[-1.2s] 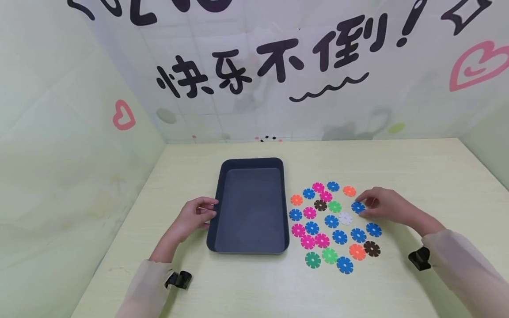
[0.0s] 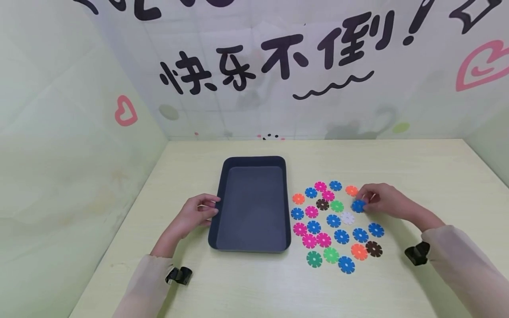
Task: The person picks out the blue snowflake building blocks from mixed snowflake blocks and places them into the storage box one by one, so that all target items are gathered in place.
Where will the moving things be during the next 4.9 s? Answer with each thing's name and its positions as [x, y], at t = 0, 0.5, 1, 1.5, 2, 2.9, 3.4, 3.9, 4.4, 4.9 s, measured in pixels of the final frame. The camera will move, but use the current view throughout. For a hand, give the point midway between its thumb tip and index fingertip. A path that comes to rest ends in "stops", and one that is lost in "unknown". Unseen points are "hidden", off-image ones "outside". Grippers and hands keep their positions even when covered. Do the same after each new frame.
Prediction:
blue snowflake block: [358, 206] [344, 199] [312, 190] [276, 189] [249, 188] [230, 209] [227, 217] stops
right hand: [362, 206] [348, 198] [315, 190] [277, 186] [249, 185] [231, 205] [227, 213] [226, 215] [226, 212] [247, 186]

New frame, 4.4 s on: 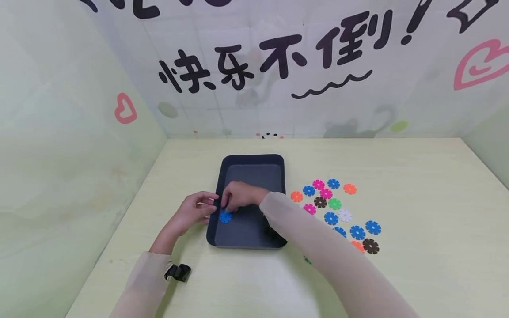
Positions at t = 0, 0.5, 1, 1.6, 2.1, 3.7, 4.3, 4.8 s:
blue snowflake block: [333, 184] [333, 184] [333, 184] [333, 184] [333, 184] [335, 181] [331, 181] [317, 177]
right hand: [224, 210] [246, 185] [302, 166] [339, 178] [336, 183] [336, 183] [331, 181] [318, 179]

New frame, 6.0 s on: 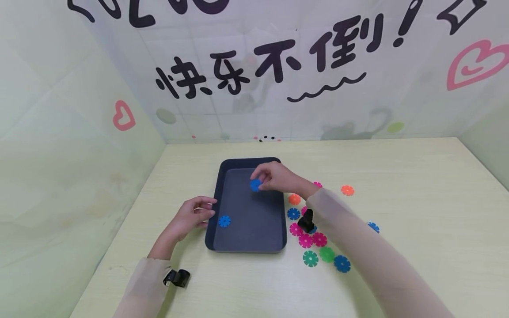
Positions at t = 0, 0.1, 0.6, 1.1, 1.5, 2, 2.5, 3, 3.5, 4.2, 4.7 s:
blue snowflake block: [256, 185] [251, 186] [233, 189] [226, 203] [225, 207] stops
right hand: [256, 185] [251, 184] [233, 187] [226, 201] [225, 205] [225, 206] [224, 202] [238, 187] [281, 176] [308, 190] [308, 194]

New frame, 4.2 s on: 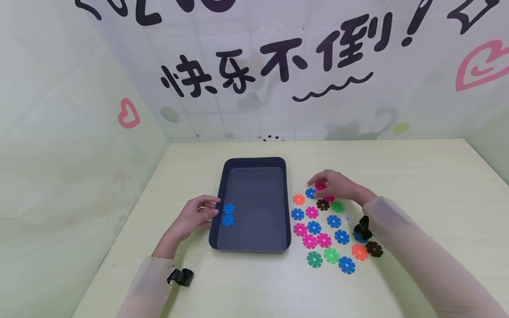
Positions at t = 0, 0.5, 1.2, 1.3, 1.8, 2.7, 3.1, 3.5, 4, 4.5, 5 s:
blue snowflake block: [311, 193] [311, 192] [311, 192] [311, 192] [311, 192] [306, 193] [298, 186] [283, 187] [258, 184] [238, 183] [231, 191]
right hand: [312, 191] [312, 194] [312, 195] [312, 195] [310, 195] [307, 192] [298, 186] [282, 186] [257, 180] [238, 179] [232, 187]

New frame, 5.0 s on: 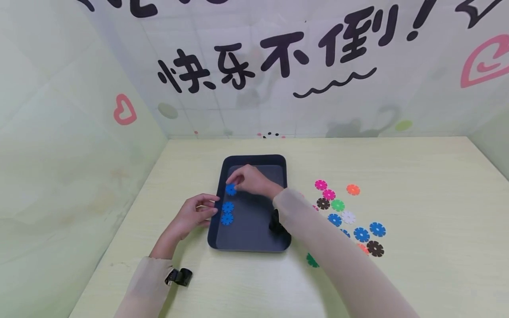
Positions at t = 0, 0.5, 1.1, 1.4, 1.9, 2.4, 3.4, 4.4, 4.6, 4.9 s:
right hand: [231, 186] [230, 191] [230, 192] [230, 192] [232, 185] [260, 187] [299, 215] stops

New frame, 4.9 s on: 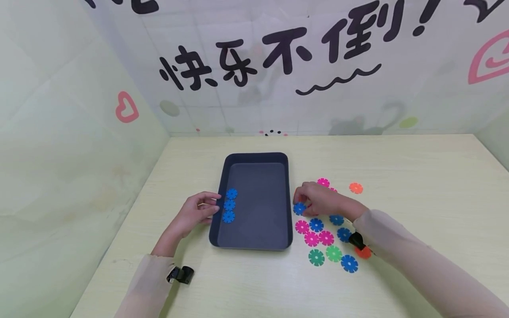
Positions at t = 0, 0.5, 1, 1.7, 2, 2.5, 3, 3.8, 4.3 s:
blue snowflake block: [299, 208] [301, 209] [300, 206] [268, 189] [249, 178] [232, 173] [233, 179] stops
right hand: [300, 213] [301, 214] [299, 207] [265, 187] [247, 174] [232, 168] [234, 175] stops

